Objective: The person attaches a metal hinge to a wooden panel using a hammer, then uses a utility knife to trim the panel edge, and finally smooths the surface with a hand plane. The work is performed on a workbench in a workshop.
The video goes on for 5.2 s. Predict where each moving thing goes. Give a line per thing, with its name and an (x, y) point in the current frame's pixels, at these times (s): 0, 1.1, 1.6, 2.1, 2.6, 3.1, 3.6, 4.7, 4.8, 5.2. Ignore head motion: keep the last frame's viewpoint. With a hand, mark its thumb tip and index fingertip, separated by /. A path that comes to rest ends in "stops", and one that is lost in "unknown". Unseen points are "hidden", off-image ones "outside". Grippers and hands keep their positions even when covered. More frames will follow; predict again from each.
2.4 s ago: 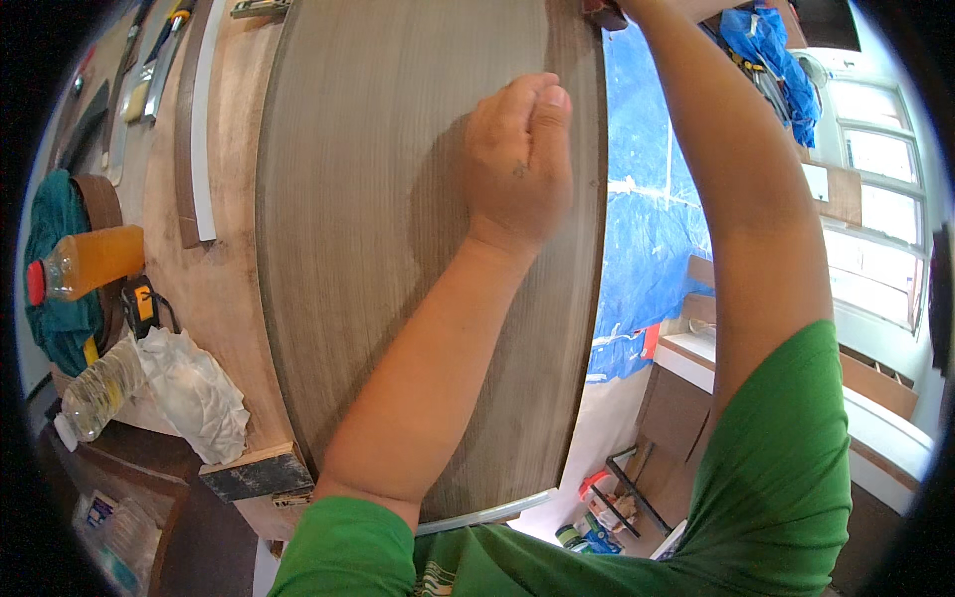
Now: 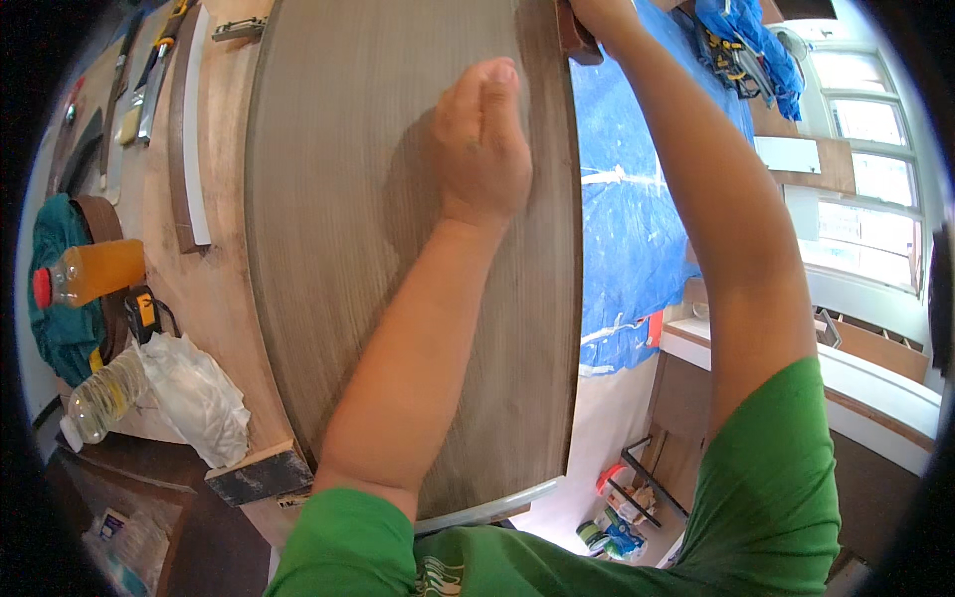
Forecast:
reddish-brown wooden hand plane: (579, 30) (582, 166) (569, 442) (656, 345) (570, 14) (570, 9) (574, 113) (630, 343) (631, 217) (564, 10)
right hand: outside/(575, 8) (568, 134)/(607, 133) (544, 463)/(582, 443) (678, 336)/(644, 325) outside outside (557, 51)/(590, 62) (635, 346)/(627, 324) (631, 214)/(615, 207) outside

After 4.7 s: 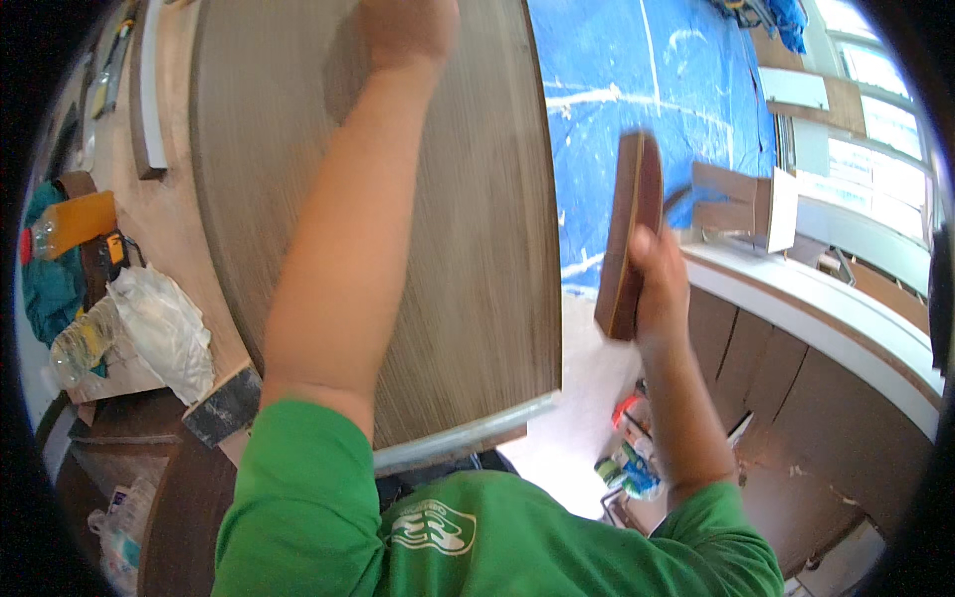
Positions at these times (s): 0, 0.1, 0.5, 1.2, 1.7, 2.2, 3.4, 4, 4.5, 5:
reddish-brown wooden hand plane: (628, 236) (613, 92) outside outside (568, 130) (581, 413) outside (545, 97) (571, 349) (645, 323)
right hand: (633, 235)/(624, 217) (609, 83)/(596, 88) outside outside (541, 153)/(591, 112) (561, 437)/(601, 393) outside (525, 36)/(571, 36) (544, 380)/(597, 335) (655, 338)/(637, 310)

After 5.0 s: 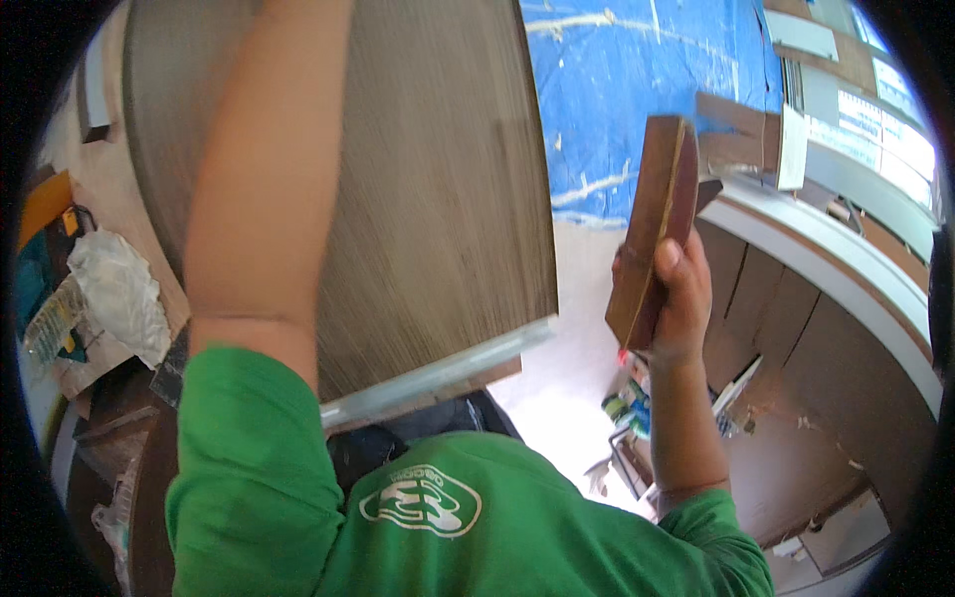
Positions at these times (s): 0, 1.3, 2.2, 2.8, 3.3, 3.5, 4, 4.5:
reddish-brown wooden hand plane: (657, 227) hidden outside (586, 357) (646, 363) (650, 362) (691, 336) (697, 326)

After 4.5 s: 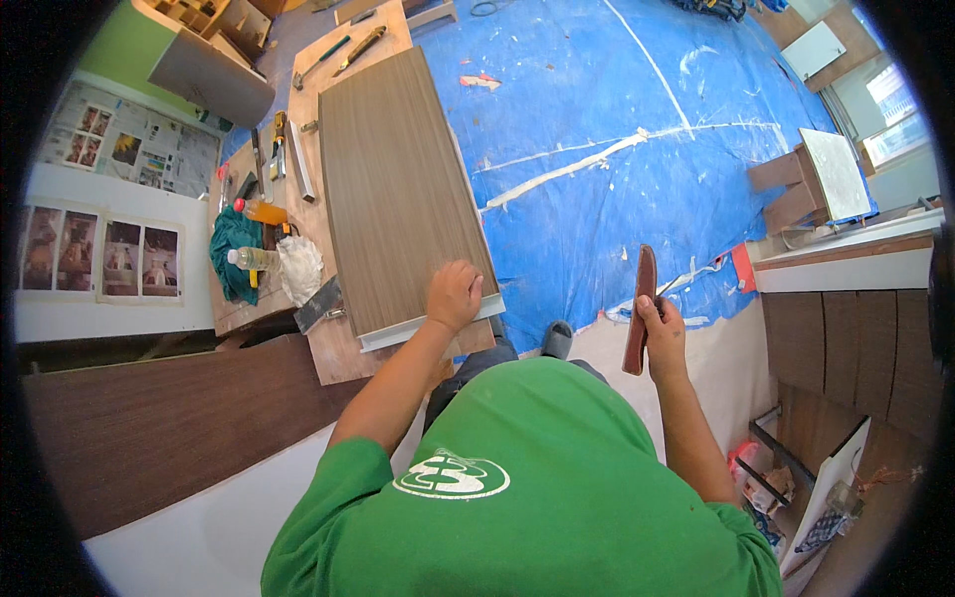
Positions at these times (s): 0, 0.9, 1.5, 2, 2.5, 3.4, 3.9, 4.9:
reddish-brown wooden hand plane: (642, 307) (574, 219) (579, 203) (528, 202) (531, 204) (533, 209) (501, 207) (562, 204)
left hand: (482, 279)/(477, 280) (564, 255)/(568, 233) (571, 243)/(573, 216) (517, 230)/(532, 219) (523, 242)/(530, 222) (516, 245)/(529, 225) (486, 235)/(482, 208) (539, 270)/(508, 219)
right hand: (643, 296)/(637, 305) (580, 241)/(590, 217) (591, 227)/(587, 232) (639, 220)/(634, 217) (544, 273)/(548, 219) (533, 246)/(534, 234) (596, 222)/(590, 224) (549, 245)/(523, 222)

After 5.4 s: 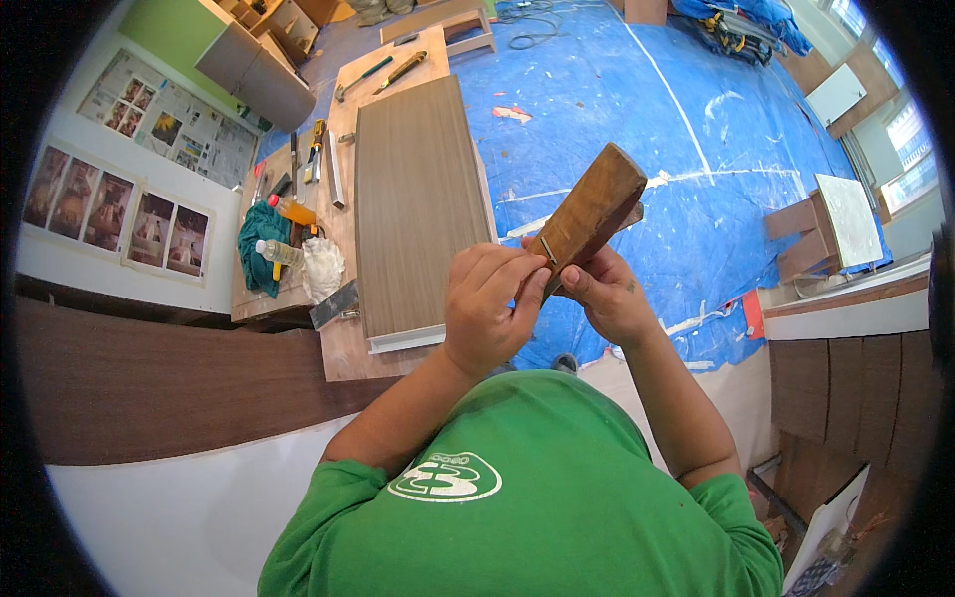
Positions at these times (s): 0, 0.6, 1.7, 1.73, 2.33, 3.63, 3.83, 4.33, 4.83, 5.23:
reddish-brown wooden hand plane: (585, 219) (585, 223) (567, 251) (571, 255) (618, 315) (464, 58) (471, 60) (476, 79) (474, 102) (483, 142)
left hand: (540, 275)/(540, 263) (542, 275)/(537, 272) (526, 292)/(522, 284) (527, 296)/(522, 287) (500, 375)/(507, 378) (432, 121)/(430, 121) (435, 121)/(433, 121) (429, 120)/(432, 120) (424, 120)/(430, 119) (421, 119)/(432, 120)
right hand: (566, 270)/(544, 237) (562, 282)/(553, 245) (569, 295)/(597, 248) (574, 292)/(596, 251) (626, 306)/(611, 321) (451, 64)/(476, 61) (455, 68)/(480, 63) (453, 71)/(470, 73) (457, 97)/(481, 91) (469, 149)/(500, 142)

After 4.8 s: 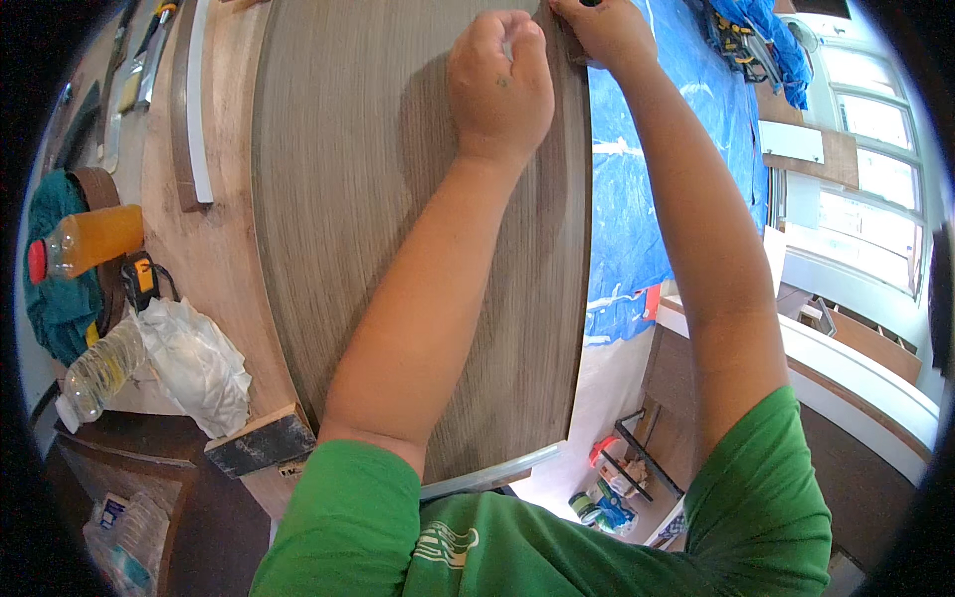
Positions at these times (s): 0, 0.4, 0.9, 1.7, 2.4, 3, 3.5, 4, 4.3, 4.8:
reddish-brown wooden hand plane: (579, 22) (593, 130) (578, 434) (637, 23) outside (594, 81) (596, 300) (631, 418) (645, 175) outside
left hand: (529, 26)/(524, 25) (529, 23)/(525, 27) (520, 6)/(507, 2) (530, 28)/(528, 28) (536, 28)/(527, 23) (527, 12)/(523, 17) unknown
right hand: outside/(596, 12) (569, 133)/(613, 142) (558, 454)/(588, 432) outside/(623, 3) outside (569, 13)/(607, 22) (568, 304)/(607, 294) (627, 421)/(636, 396) (649, 146)/(639, 156) outside

